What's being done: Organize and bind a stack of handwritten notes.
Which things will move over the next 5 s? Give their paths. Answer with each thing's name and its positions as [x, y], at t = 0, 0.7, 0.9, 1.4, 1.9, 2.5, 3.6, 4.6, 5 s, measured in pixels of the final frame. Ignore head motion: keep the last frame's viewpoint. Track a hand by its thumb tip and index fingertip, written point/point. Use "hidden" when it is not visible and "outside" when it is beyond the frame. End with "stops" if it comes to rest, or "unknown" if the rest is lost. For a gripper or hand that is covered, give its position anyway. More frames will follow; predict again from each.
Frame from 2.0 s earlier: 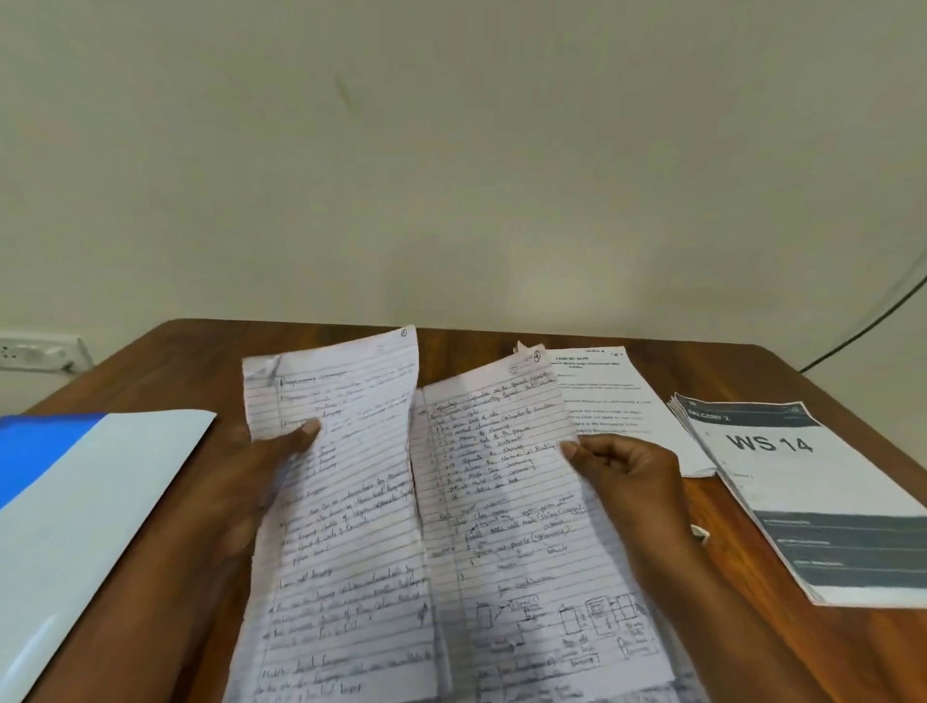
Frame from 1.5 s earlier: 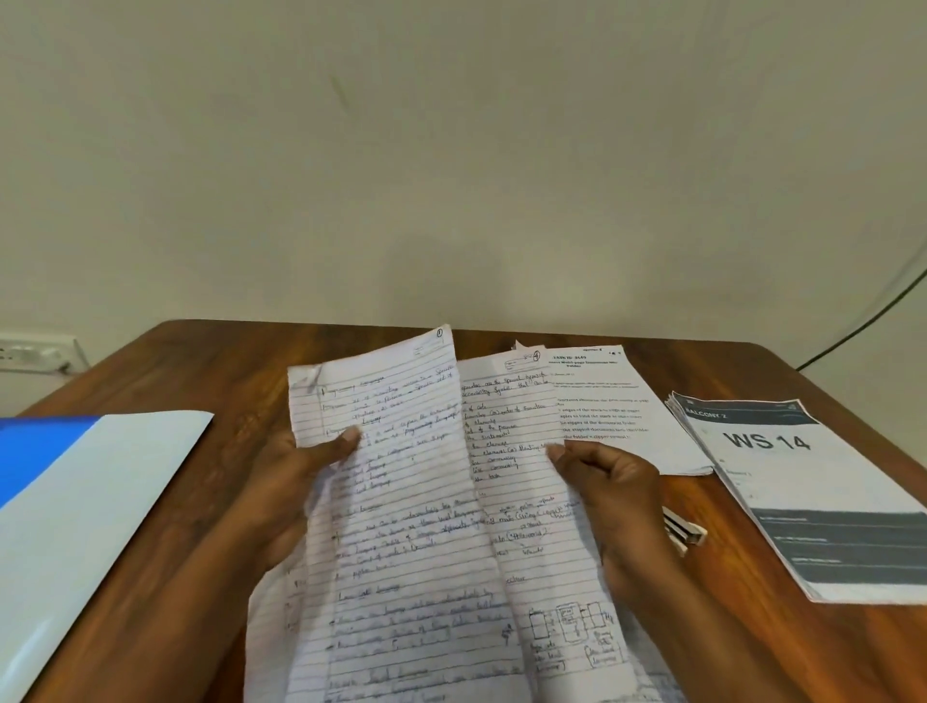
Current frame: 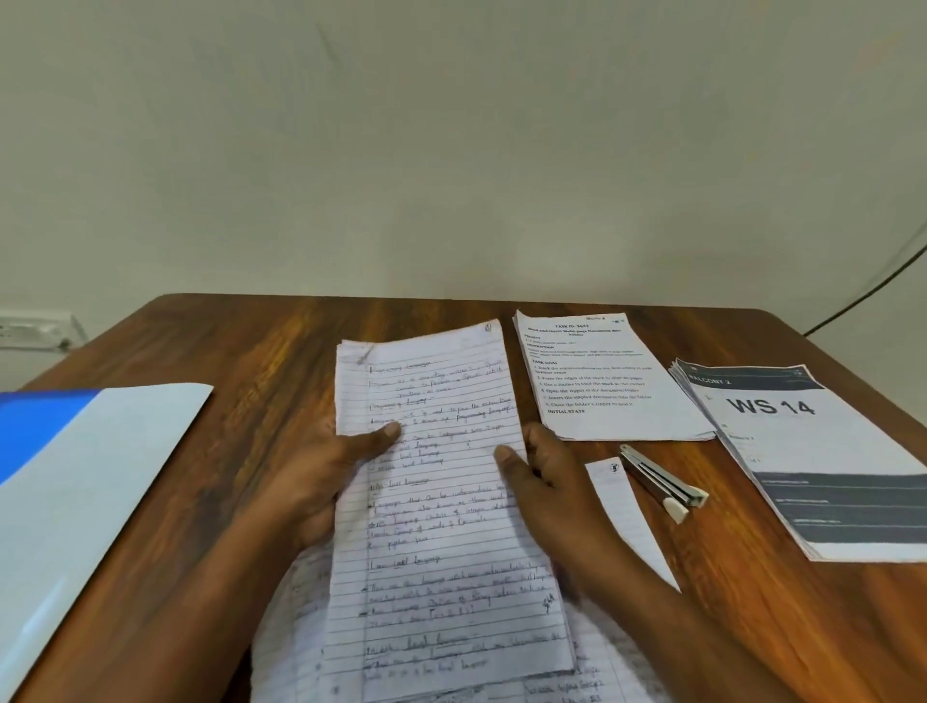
stack of handwritten notes: [439, 500] [426, 500] [427, 501] [438, 511] [470, 521] [470, 506] [467, 491] [360, 473] [361, 477]
handwritten sheet with lists: [611, 638] [604, 597] [601, 586] [584, 551] [595, 565] [600, 581] hidden hidden hidden
handwritten sheet with table: [293, 631] [293, 631] [293, 631] [293, 631] [293, 631] [293, 631] [293, 631] [491, 589] [497, 585]
left hand: [400, 437]/[407, 407] [391, 434]/[396, 406] [394, 437]/[403, 410] [405, 446]/[424, 414] [430, 453]/[446, 428] [426, 441]/[435, 422] [424, 436]/[434, 421] [324, 409]/[325, 396] [322, 419]/[328, 398]
right hand: [499, 443]/[487, 447] [590, 508]/[614, 461] [594, 477]/[606, 467] [597, 405]/[595, 415] [583, 396]/[577, 405] [548, 402]/[533, 421] [522, 433]/[512, 396] [486, 500]/[492, 471] [484, 506]/[496, 478]

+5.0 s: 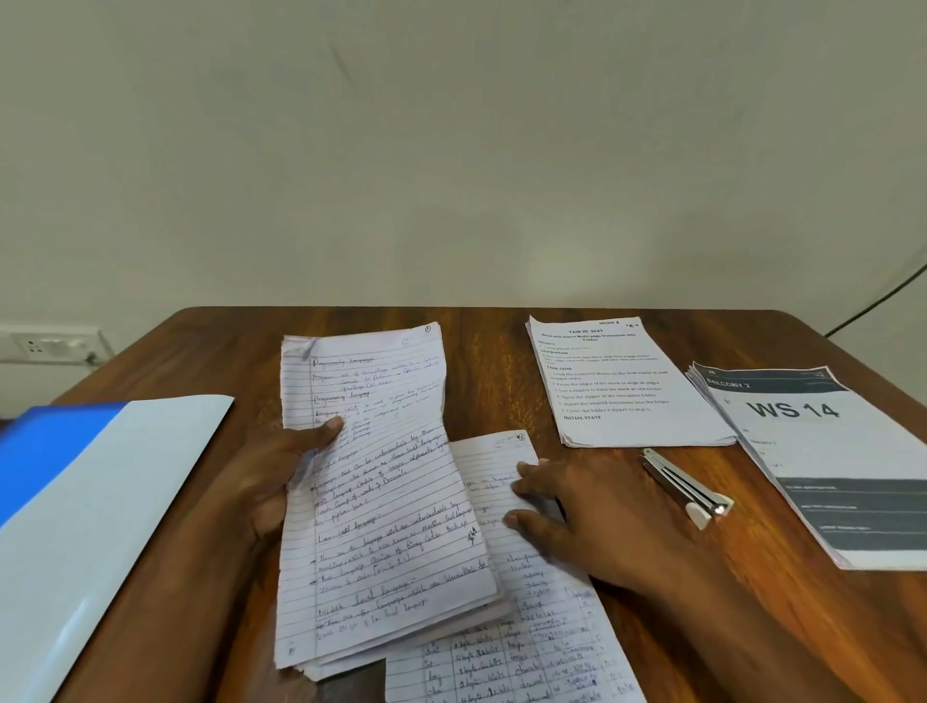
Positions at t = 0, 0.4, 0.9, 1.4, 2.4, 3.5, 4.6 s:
stack of handwritten notes: [380, 486] [382, 488] [402, 498] [417, 513] [429, 535] [423, 509] [485, 500]
handwritten sheet with table: [521, 594] [525, 595] [542, 590] [560, 595] [568, 612] [552, 533] hidden
left hand: [340, 428]/[346, 408] [346, 429]/[351, 414] [370, 431]/[379, 410] [383, 446]/[391, 425] [398, 466]/[406, 454] [392, 449]/[403, 427] [443, 443]/[355, 367]
right hand: [503, 514]/[514, 485] [502, 507]/[525, 452] [511, 514]/[535, 441] [508, 511]/[509, 462] [522, 510]/[506, 465] [557, 463]/[555, 442] [519, 464]/[528, 431]

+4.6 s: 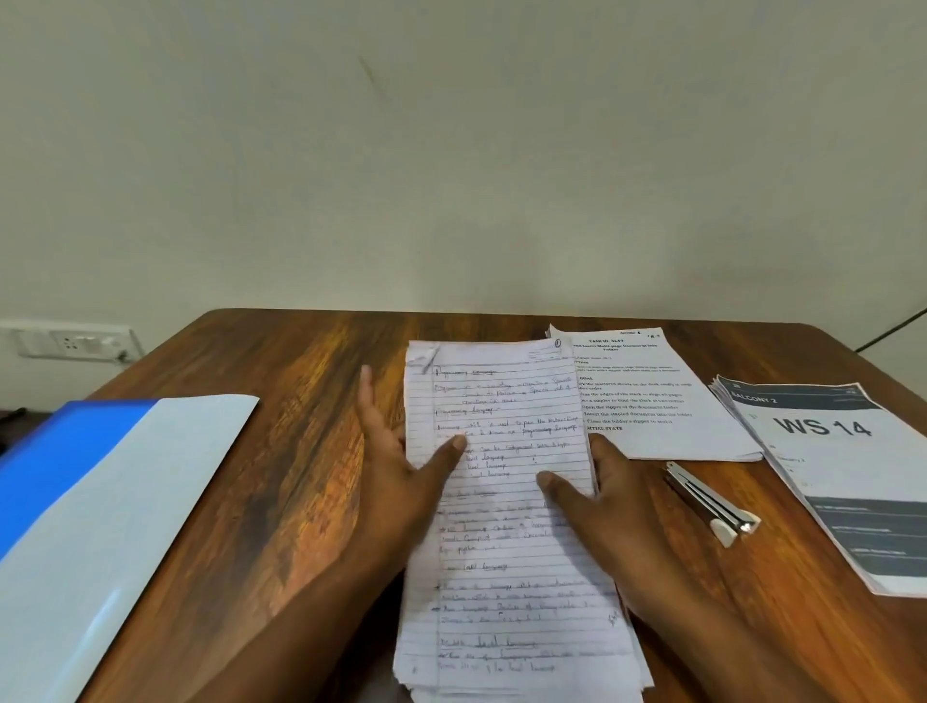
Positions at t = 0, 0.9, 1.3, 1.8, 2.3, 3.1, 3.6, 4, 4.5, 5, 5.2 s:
stack of handwritten notes: [507, 507] [540, 371] [543, 360] [502, 369] [518, 446] stops
left hand: [466, 449]/[381, 371] [491, 459]/[501, 435] [482, 460]/[492, 442] [469, 459]/[471, 437] [462, 475]/[445, 432] [488, 492]/[485, 484] [483, 485]/[483, 488] [485, 486]/[485, 489] [484, 488]/[484, 488] [492, 515]/[488, 487] [495, 521]/[489, 486]
right hand: [541, 472]/[550, 440] [592, 434]/[598, 410] [583, 443]/[586, 406] [566, 455]/[560, 433] [576, 484]/[575, 478] [498, 519]/[498, 513] [488, 554]/[503, 501] [500, 540]/[501, 508] [511, 529]/[524, 502] [507, 536]/[513, 505] [505, 538]/[515, 503]

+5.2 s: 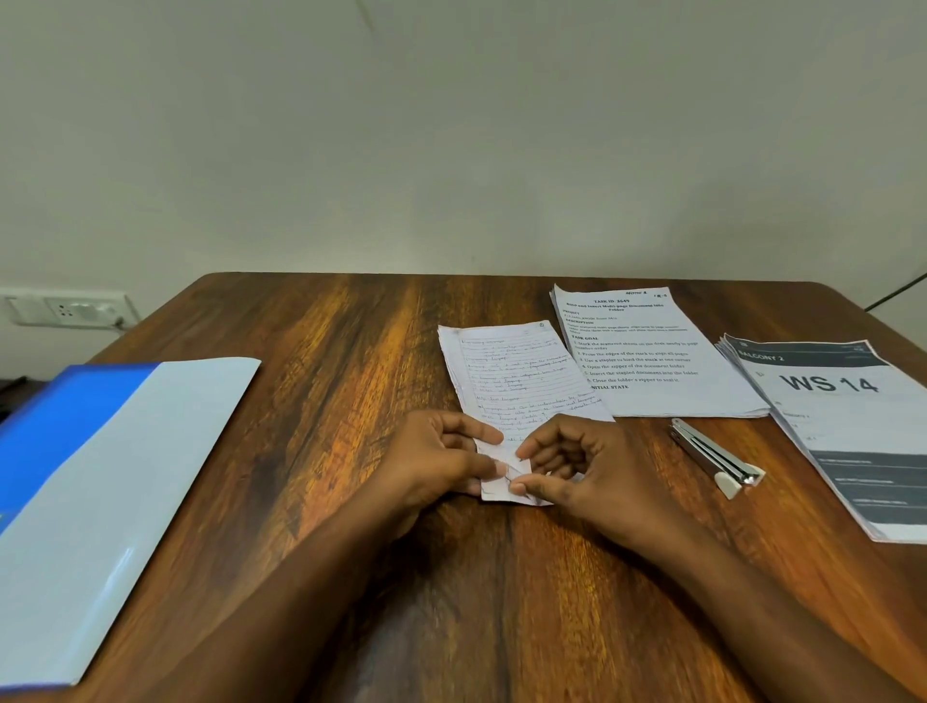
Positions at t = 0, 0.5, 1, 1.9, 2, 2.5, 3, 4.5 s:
left hand: [502, 477]/[496, 444] [514, 470]/[498, 446] [503, 452]/[499, 451] [506, 452]/[500, 454] [506, 452]/[500, 454] [504, 451]/[500, 453] [505, 463]/[500, 451] [480, 461]/[495, 454]
right hand: [513, 492]/[523, 459] [512, 490]/[523, 458] [522, 463]/[529, 446] [493, 507]/[500, 471] [494, 506]/[501, 471] [515, 473]/[506, 458] [521, 463]/[524, 447] [507, 486]/[507, 471]

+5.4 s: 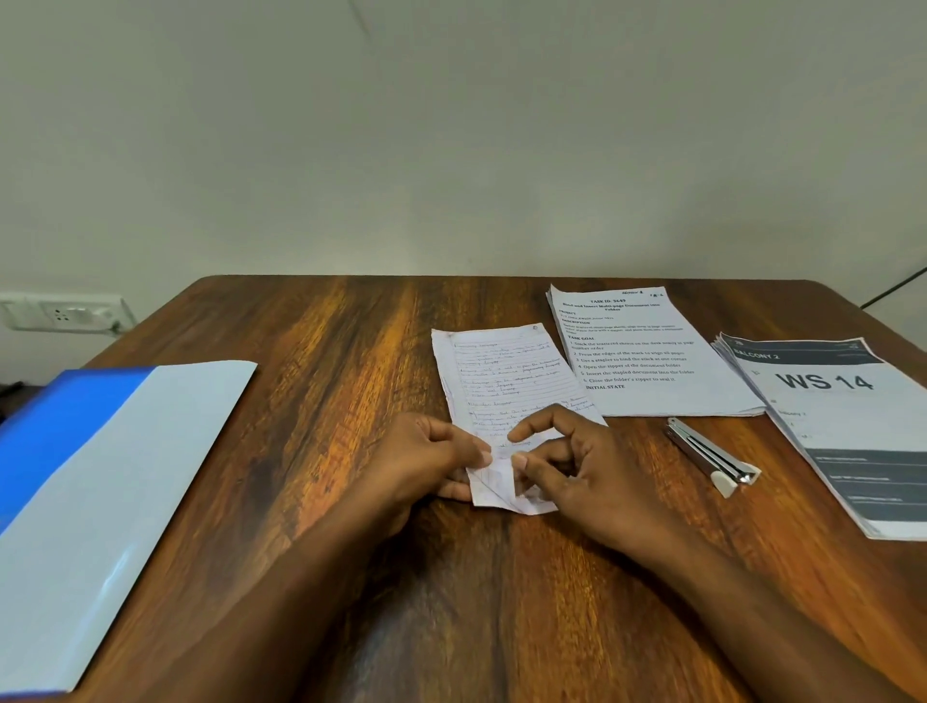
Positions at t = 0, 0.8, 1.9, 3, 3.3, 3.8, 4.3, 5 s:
stack of handwritten notes: [516, 406] [520, 408] [526, 414] [518, 414] [518, 412] [514, 412] [517, 411] [587, 532]
left hand: [482, 463]/[485, 461] [470, 507]/[480, 452] [474, 497]/[513, 449] [554, 475]/[541, 468] [548, 474]/[542, 461] [556, 486]/[541, 459] [550, 475]/[531, 449] [529, 482]/[493, 416]
right hand: [517, 459]/[517, 443] [502, 510]/[499, 481] [611, 420]/[626, 427] [557, 454]/[566, 448] [563, 438]/[573, 438] [573, 422]/[611, 420] [575, 442]/[585, 430] [601, 408]/[602, 405]

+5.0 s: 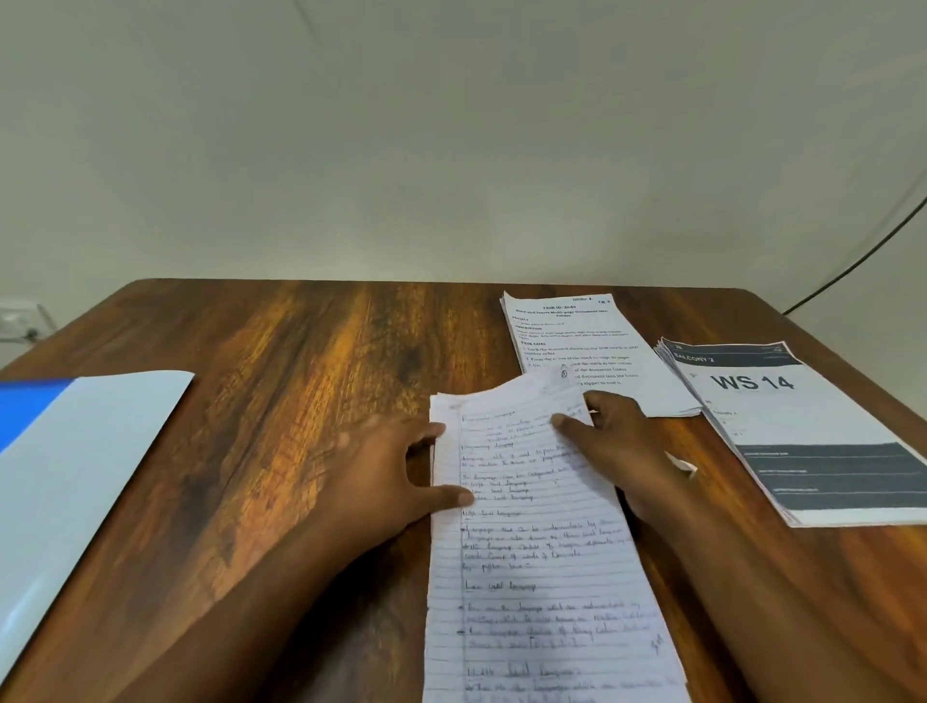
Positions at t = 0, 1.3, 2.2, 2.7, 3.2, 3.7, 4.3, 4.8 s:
stack of handwritten notes: [536, 536] [544, 543] [554, 552] [553, 551] [532, 539] [462, 450] [490, 336] [482, 331]
left hand: [477, 489]/[444, 423] [424, 422]/[428, 416] [431, 436]/[440, 421] [422, 425]/[424, 408] [454, 436]/[452, 410] [396, 390]/[403, 378] [428, 400]/[435, 378] [439, 420]/[445, 397]
right hand: [549, 413]/[551, 410] [548, 432]/[540, 407] [565, 399]/[569, 372] [568, 396]/[576, 382] [576, 383]/[582, 368] [510, 424]/[504, 405] [545, 385]/[539, 356] [526, 401]/[516, 378]

